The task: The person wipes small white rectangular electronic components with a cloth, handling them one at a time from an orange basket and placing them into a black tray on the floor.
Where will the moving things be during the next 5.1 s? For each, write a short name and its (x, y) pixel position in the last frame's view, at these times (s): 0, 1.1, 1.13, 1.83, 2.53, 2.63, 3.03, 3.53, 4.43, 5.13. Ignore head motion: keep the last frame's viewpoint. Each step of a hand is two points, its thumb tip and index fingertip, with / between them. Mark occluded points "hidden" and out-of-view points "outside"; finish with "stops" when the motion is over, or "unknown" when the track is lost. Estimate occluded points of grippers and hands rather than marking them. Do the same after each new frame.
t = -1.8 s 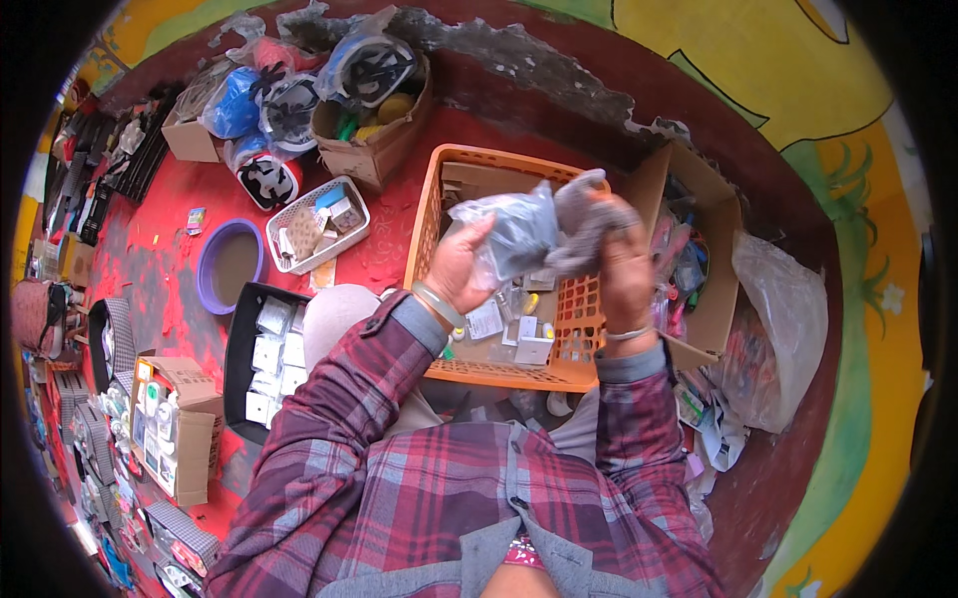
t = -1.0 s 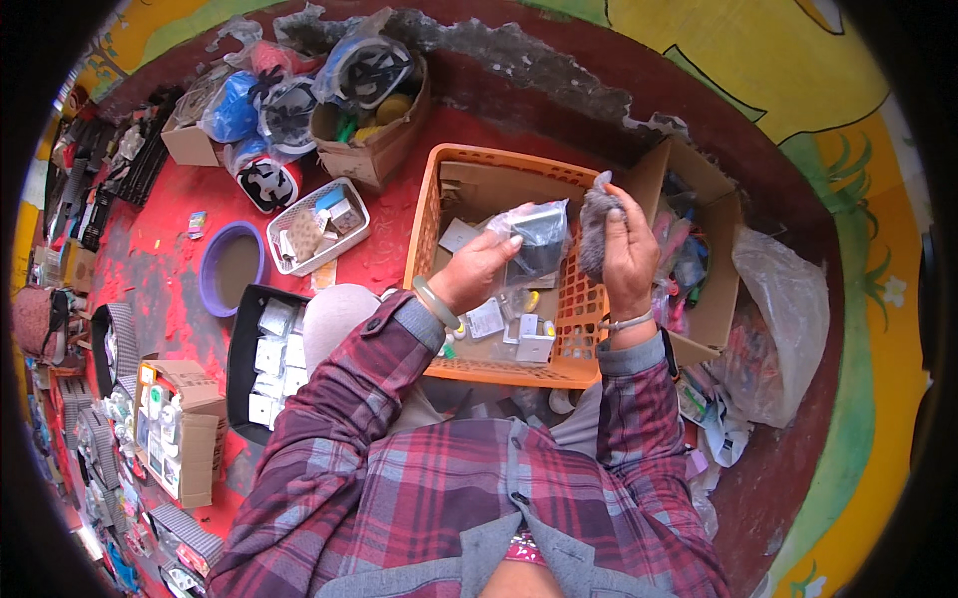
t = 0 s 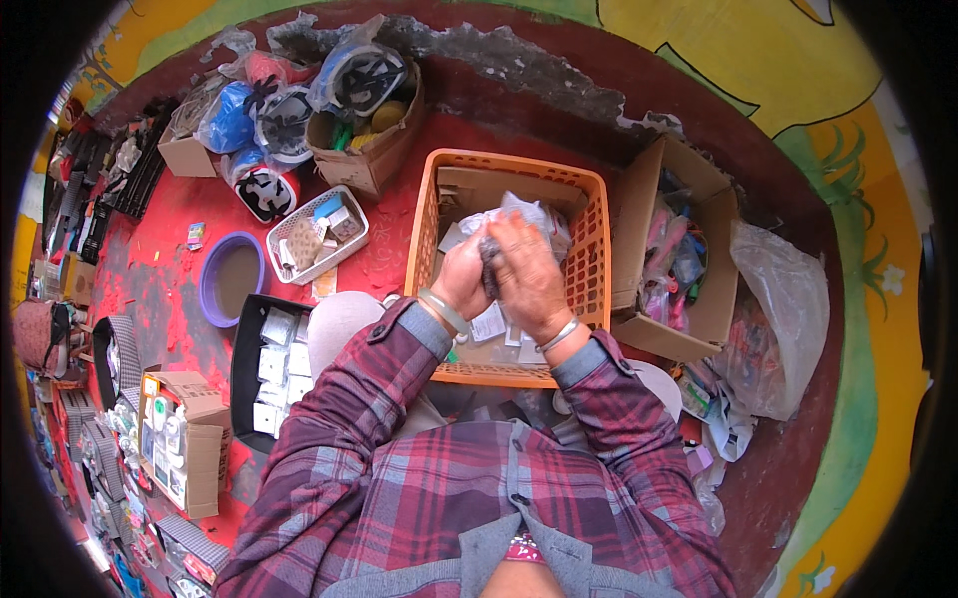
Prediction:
gray cleaning cloth: (493, 262) (587, 231) (607, 225) (569, 244) (590, 202) (526, 247) (571, 244) (590, 225) (560, 238) (524, 231)
bagged white component with red stripe: (524, 223) (495, 212) (504, 215) (526, 240) (539, 245) (546, 226) (524, 249) (553, 197) (510, 236) (513, 277)
left hand: (485, 222)/(514, 218) (456, 193)/(504, 181) (459, 194)/(506, 182) (506, 224)/(534, 221) (521, 246)/(537, 234) (525, 254)/(543, 246) (499, 219)/(525, 222) (475, 208)/(497, 209) (477, 206)/(530, 210) (495, 232)/(531, 225)
right hand: (498, 258)/(493, 223) (648, 208)/(606, 184) (660, 208)/(623, 182) (568, 219)/(569, 209) (598, 214)/(600, 185) (539, 238)/(546, 215) (571, 219)/(561, 215) (575, 226)/(581, 213) (585, 223)/(595, 187) (533, 246)/(533, 208)

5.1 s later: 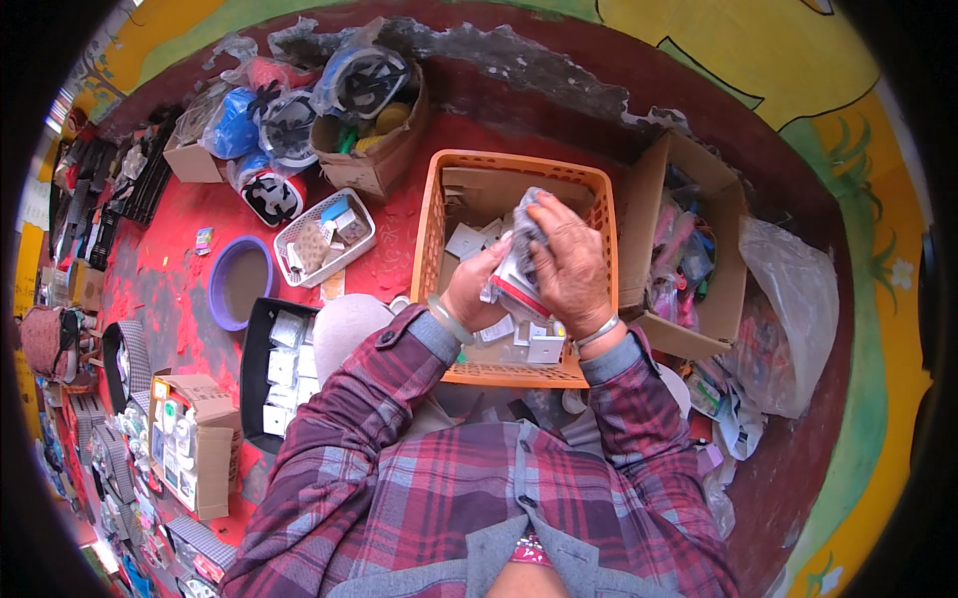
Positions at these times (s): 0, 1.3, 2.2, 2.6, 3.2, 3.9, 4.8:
gray cleaning cloth: (527, 232) (597, 215) (499, 221) (507, 221) (498, 236) (645, 207) (496, 243)
bagged white component with red stripe: (518, 278) (530, 256) (500, 250) (516, 284) (524, 257) (525, 261) (517, 249)
left hand: (498, 233)/(535, 226) (499, 265)/(538, 224) (474, 217)/(516, 203) (510, 241)/(540, 235) (493, 235)/(526, 229) (493, 220)/(534, 224) (479, 224)/(520, 217)
right hand: (536, 246)/(535, 208) (600, 232)/(595, 212) (493, 268)/(493, 225) (513, 244)/(511, 210) (499, 268)/(491, 232) (704, 202)/(672, 176) (503, 263)/(493, 229)

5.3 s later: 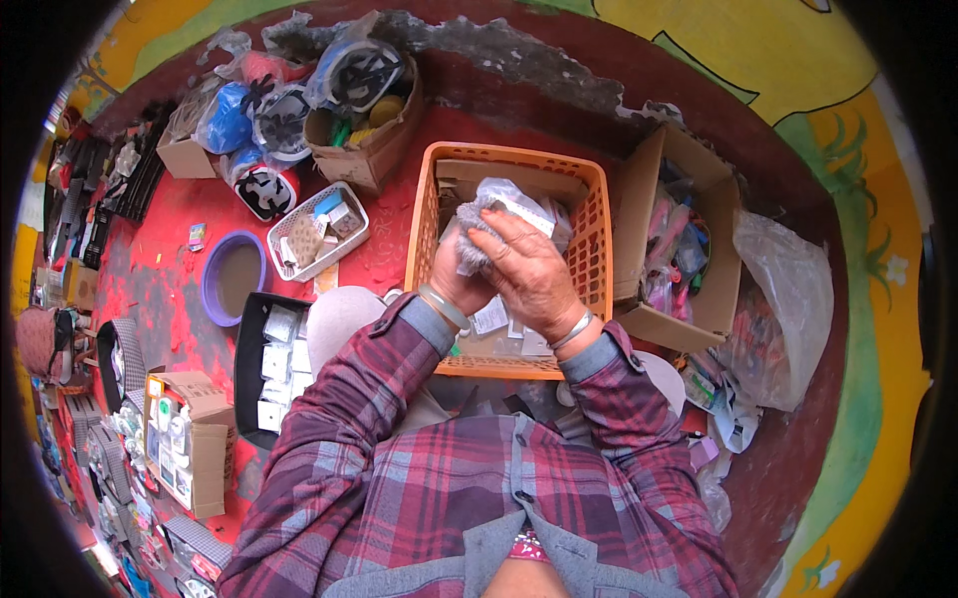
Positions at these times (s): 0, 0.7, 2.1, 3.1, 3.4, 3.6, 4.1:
gray cleaning cloth: (473, 239) (529, 205) (530, 204) (593, 205) (508, 227) (528, 214) (578, 231)
bagged white component with red stripe: (513, 217) (495, 228) (472, 205) (476, 206) (482, 208) (498, 238) (520, 241)
left hand: (468, 211)/(504, 207) (474, 211)/(503, 200) (450, 193)/(477, 177) (441, 196)/(473, 178) (469, 221)/(499, 199) (487, 244)/(512, 211) (507, 257)/(528, 219)
right hand: (493, 263)/(478, 232) (533, 221)/(533, 188) (549, 239)/(534, 207) (601, 215)/(607, 182) (525, 261)/(509, 228) (540, 250)/(532, 214) (599, 245)/(588, 218)

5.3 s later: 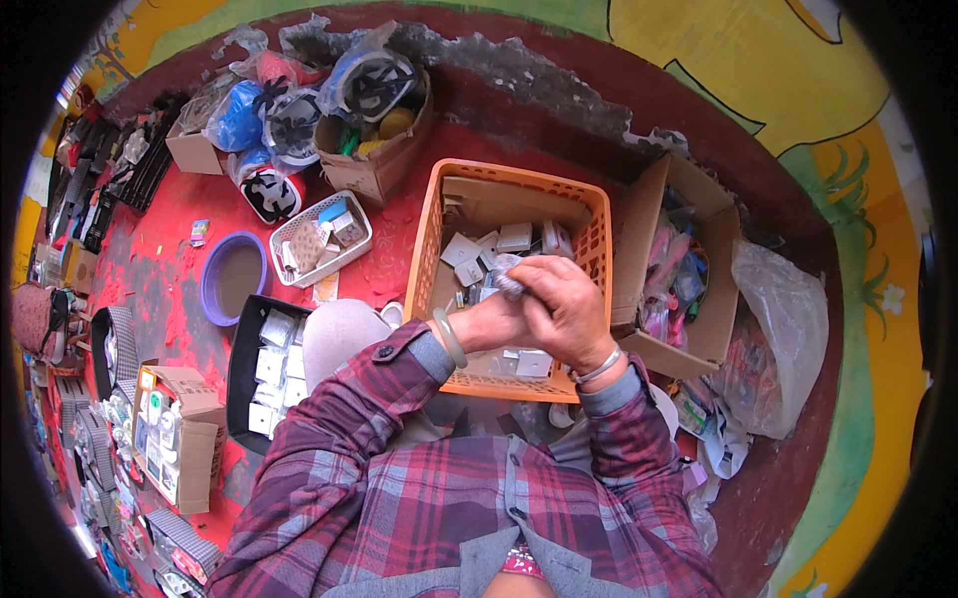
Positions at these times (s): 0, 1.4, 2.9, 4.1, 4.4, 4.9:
gray cleaning cloth: (510, 283) (515, 332) (562, 354) (562, 323) (609, 287) (660, 292)
bagged white component with red stripe: (509, 271) (447, 215) (343, 408) hidden hidden hidden
left hand: (546, 328)/(564, 293) (404, 198)/(436, 178) (337, 420)/(333, 413) (262, 333)/(267, 332) (390, 210)/(400, 202) (474, 320)/(467, 315)
right hand: (543, 292)/(522, 270) (531, 340)/(518, 316) (561, 354)/(553, 338) (621, 297)/(603, 277) (660, 277)/(634, 259) (702, 293)/(683, 265)

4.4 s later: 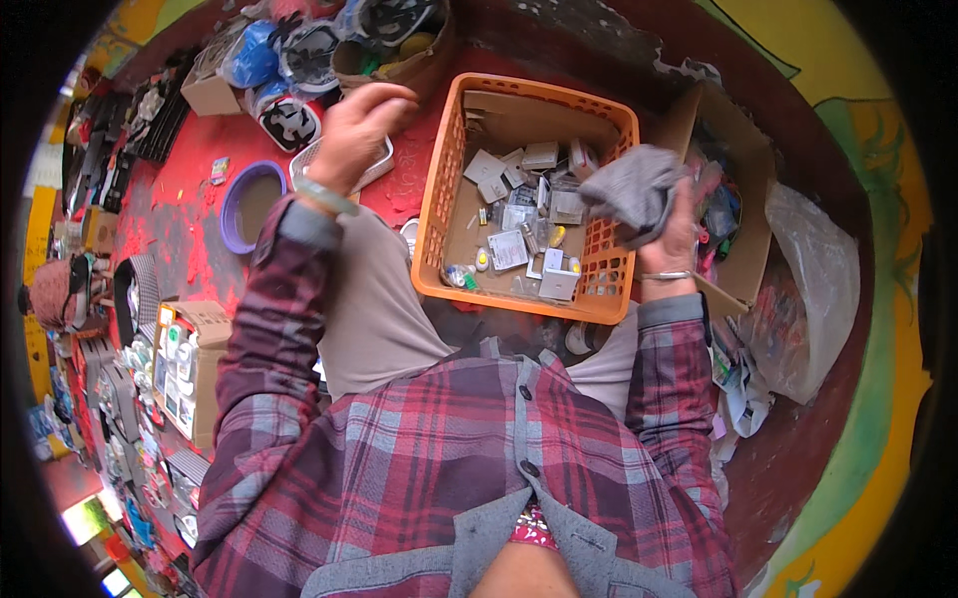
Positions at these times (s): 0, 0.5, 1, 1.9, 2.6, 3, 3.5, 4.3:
gray cleaning cloth: (635, 193) (690, 203) (670, 218) (527, 201) (574, 144) (544, 139) (601, 156) (585, 119)
bagged white rectangular component: (507, 250) (507, 250) (510, 262) (622, 181) (564, 99) (574, 95) (587, 90) (578, 97)
left hand: (400, 105)/(411, 99) (498, 239)/(491, 234) (498, 270)/(492, 258) (500, 144)/(554, 142) (536, 99)/(576, 98) (558, 137)/(589, 131) (533, 87)/(580, 90) (577, 145)/(595, 138)
right hand: (689, 186)/(661, 165) (734, 210)/(714, 178) (719, 214)/(696, 188) (514, 229)/(528, 158) (572, 113)/(594, 71) (552, 118)/(566, 82) (645, 105)/(614, 112) (589, 116)/(584, 105)

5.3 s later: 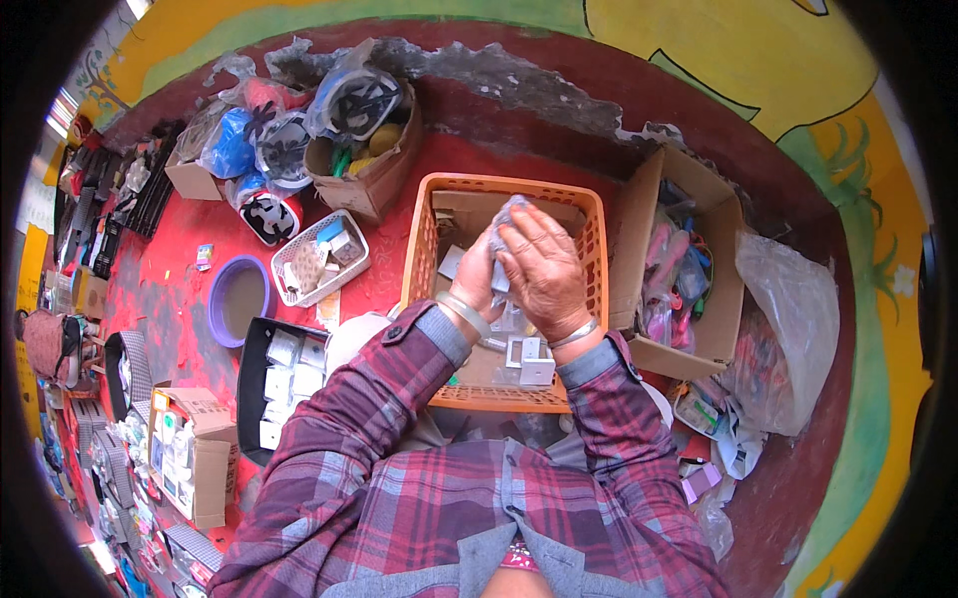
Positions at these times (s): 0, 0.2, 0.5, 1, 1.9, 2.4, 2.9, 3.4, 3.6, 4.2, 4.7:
gray cleaning cloth: (504, 224) (498, 225) (487, 230) (556, 291) (565, 255) (536, 240) (546, 304) (529, 309) (545, 289) (534, 248) (535, 310)
bagged white rectangular component: (501, 272) (495, 270) (478, 219) (483, 223) (504, 229) (500, 229) (512, 242) (492, 223) (514, 249) (522, 259) (514, 249)
left hand: (496, 221)/(523, 216) (486, 222)/(512, 220) (463, 204)/(497, 216) (432, 184)/(499, 187) (495, 217)/(506, 201) (491, 211)/(509, 194) (503, 221)/(516, 209) (481, 207)/(493, 184) (512, 231)/(522, 216) (535, 270)/(535, 239) (532, 262)/(531, 234)
right hand: (504, 254)/(506, 229) (491, 261)/(489, 237) (482, 282)/(472, 262) (595, 225)/(567, 224) (605, 213)/(572, 202) (538, 248)/(535, 208) (560, 224)/(543, 197) (529, 249)/(528, 207) (562, 228)/(554, 195) (539, 239)/(535, 223) (531, 245)/(524, 224)

